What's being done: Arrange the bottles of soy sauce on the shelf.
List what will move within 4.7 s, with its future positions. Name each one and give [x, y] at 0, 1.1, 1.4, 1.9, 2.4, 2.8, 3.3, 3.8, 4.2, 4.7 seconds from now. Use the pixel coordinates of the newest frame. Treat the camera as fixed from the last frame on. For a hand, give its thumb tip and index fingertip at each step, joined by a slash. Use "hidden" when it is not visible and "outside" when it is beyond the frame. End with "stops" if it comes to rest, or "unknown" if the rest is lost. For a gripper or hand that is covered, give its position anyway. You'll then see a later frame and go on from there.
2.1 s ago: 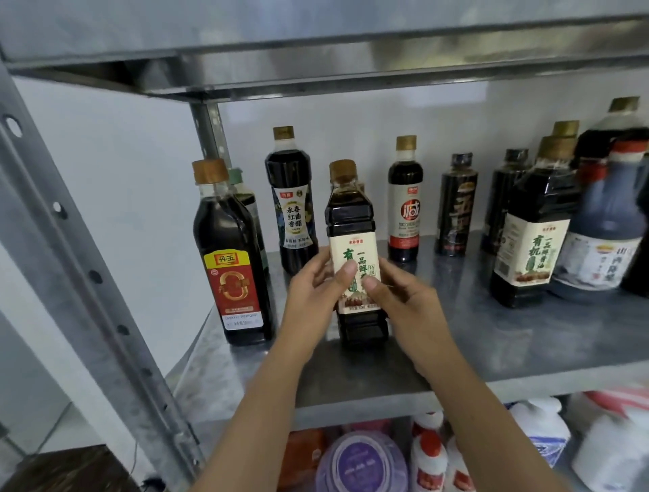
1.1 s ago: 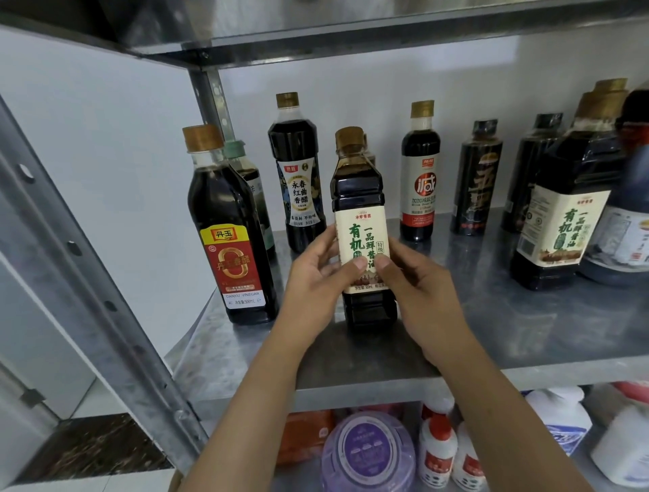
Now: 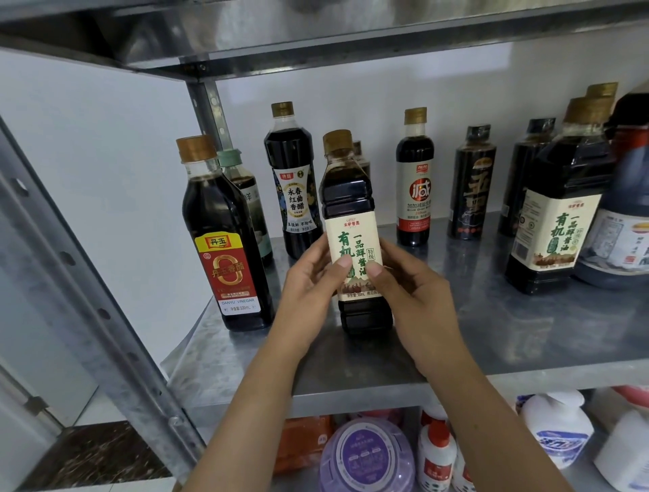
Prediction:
small square soy sauce bottle with cream and green label: [353, 239] [332, 242] [331, 242] [332, 243] [334, 241] [333, 237] [340, 239] [339, 240] [339, 238] [345, 238]
left hand: [349, 262]/[341, 233] [311, 250]/[319, 234] [311, 249]/[318, 233] [311, 250]/[321, 233] [339, 254]/[331, 227] [330, 256]/[332, 237] [322, 253]/[324, 236] [326, 249]/[327, 235] [329, 248]/[328, 232] [325, 250]/[334, 234]
right hand: [369, 269]/[374, 234] [346, 288]/[348, 244] [347, 289]/[348, 244] [348, 288]/[349, 244] [349, 288]/[349, 246] [346, 290]/[355, 255] [343, 290]/[359, 247] [346, 289]/[358, 242] stops

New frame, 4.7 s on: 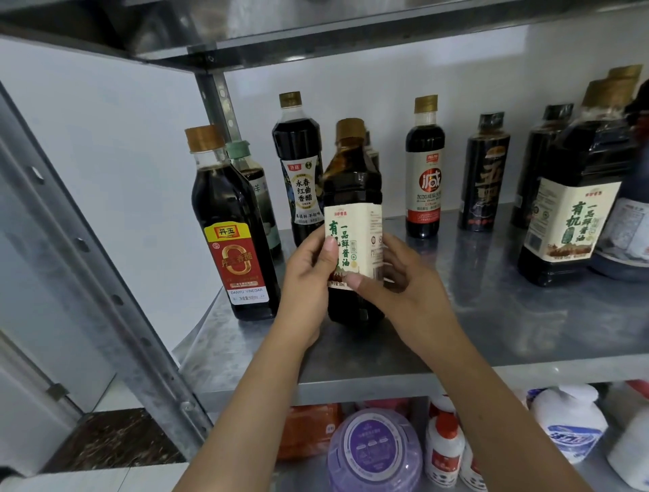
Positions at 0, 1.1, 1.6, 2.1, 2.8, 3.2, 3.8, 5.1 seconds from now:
small square soy sauce bottle with cream and green label: [353, 228] [343, 227] [308, 226] [304, 225] [307, 220] stops
slim black-capped bottle with black and gold label: [373, 162] [373, 162] [373, 162] [373, 162] [373, 162] [373, 162] [377, 184] [461, 252]
left hand: [332, 240]/[342, 224] [330, 251]/[323, 224] [315, 256]/[295, 219] [305, 260]/[293, 222] [344, 274]/[351, 237] [390, 202]/[380, 186] [385, 214]/[361, 196] [419, 225]/[415, 213]
right hand: [349, 280]/[366, 230] [345, 269]/[356, 226] [320, 262]/[322, 221] [318, 258]/[317, 223] [362, 243]/[367, 219] [387, 212]/[401, 195] [370, 215]/[372, 203] [418, 271]/[418, 232]

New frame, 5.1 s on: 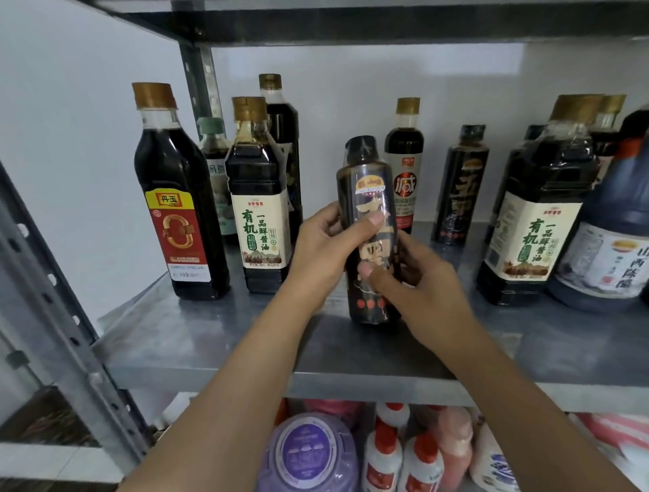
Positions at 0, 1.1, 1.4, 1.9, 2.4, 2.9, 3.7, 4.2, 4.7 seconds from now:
slim black-capped bottle with black and gold label: [369, 233] [351, 233] [361, 226] [361, 230] [360, 229] [364, 228] [363, 235] [369, 229] [369, 229]
left hand: [373, 222]/[373, 209] [377, 213]/[358, 204] [370, 210]/[367, 199] [360, 205]/[356, 204] [357, 207]/[355, 206] [370, 205]/[366, 205] [355, 202]/[361, 200] [346, 197]/[374, 190] [375, 219]/[374, 198]
right hand: [363, 267]/[372, 229] [371, 255]/[370, 226] [358, 276]/[372, 222] [361, 266]/[371, 222] [363, 266]/[371, 224] [363, 268]/[377, 219] [356, 273]/[381, 205] [362, 268]/[395, 197] [365, 267]/[383, 208]

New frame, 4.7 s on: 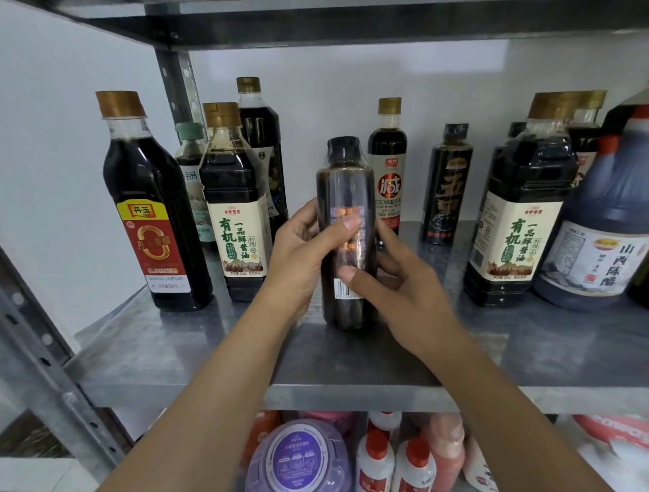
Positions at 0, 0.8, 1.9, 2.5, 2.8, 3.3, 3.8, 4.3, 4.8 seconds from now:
slim black-capped bottle with black and gold label: [347, 235] [347, 234] [361, 239] [368, 237] [350, 209] [322, 177] [313, 171] stops
left hand: [355, 224]/[354, 202] [321, 203]/[348, 207] [366, 215]/[368, 212] [373, 277]/[345, 233] [356, 252]/[346, 237] [325, 201]/[334, 211] [323, 193]/[331, 198] [332, 206]/[340, 213] [336, 190]/[339, 203]
right hand: [346, 273]/[364, 212] [378, 267]/[365, 216] [342, 287]/[357, 244] [356, 296]/[377, 247] [349, 261]/[363, 233] [334, 209]/[339, 215] [326, 201]/[333, 204] [373, 202]/[389, 183] [369, 197]/[401, 179]

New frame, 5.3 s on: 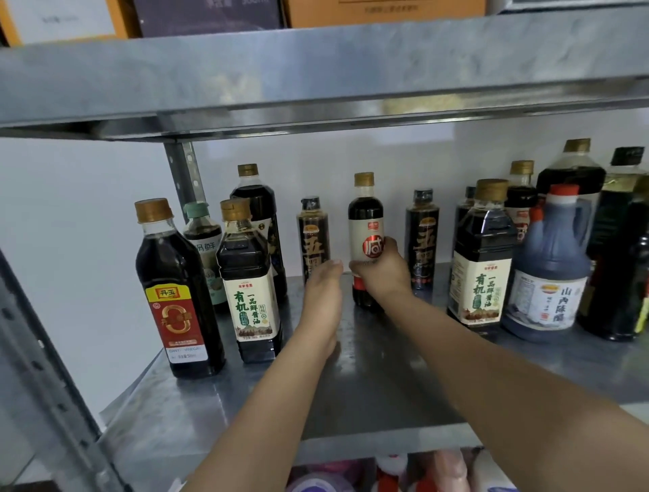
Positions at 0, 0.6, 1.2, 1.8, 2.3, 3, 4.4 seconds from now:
round soy sauce bottle with white and red label: [366, 241] [357, 303] [365, 292] [355, 293] [358, 292] [348, 292] [352, 286]
left hand: [340, 257]/[340, 263] [373, 268]/[355, 255] [375, 260]/[368, 255] [364, 261]/[359, 259] [367, 267]/[360, 252] [353, 256]/[350, 255] [377, 278]/[356, 254]
right hand: [352, 264]/[373, 247] [339, 327]/[356, 291] [359, 319]/[367, 299] [356, 316]/[359, 297] [358, 321]/[364, 297] [385, 310]/[371, 297] [375, 307]/[367, 286]

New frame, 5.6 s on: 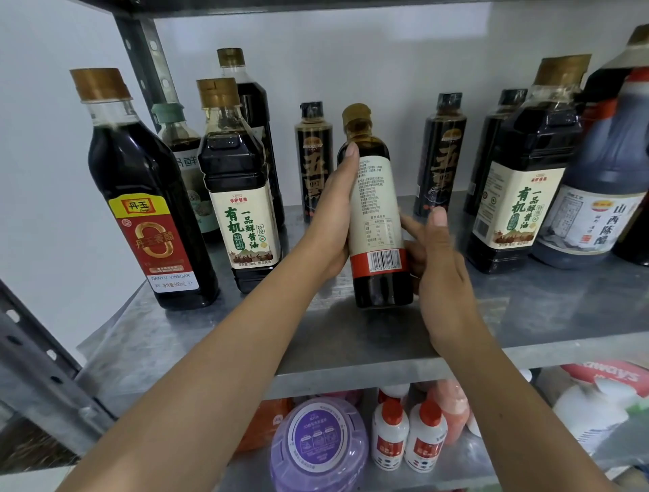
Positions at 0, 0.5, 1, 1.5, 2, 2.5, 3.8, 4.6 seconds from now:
round soy sauce bottle with white and red label: [371, 209] [369, 210] [358, 195] [374, 195] [364, 205] [363, 208] [383, 193] [396, 193]
left hand: [355, 151]/[379, 175] [373, 159]/[378, 178] [362, 158]/[384, 154] [376, 145]/[384, 171] [380, 164]/[370, 172] [386, 177]/[370, 172] [368, 170]/[377, 174] [397, 179]/[403, 170]
right hand: [440, 212]/[389, 211] [438, 215]/[389, 204] [360, 253]/[387, 199] [354, 262]/[403, 192] [347, 271]/[396, 192] [352, 270]/[391, 200] [372, 249]/[411, 193] [376, 256]/[403, 224]

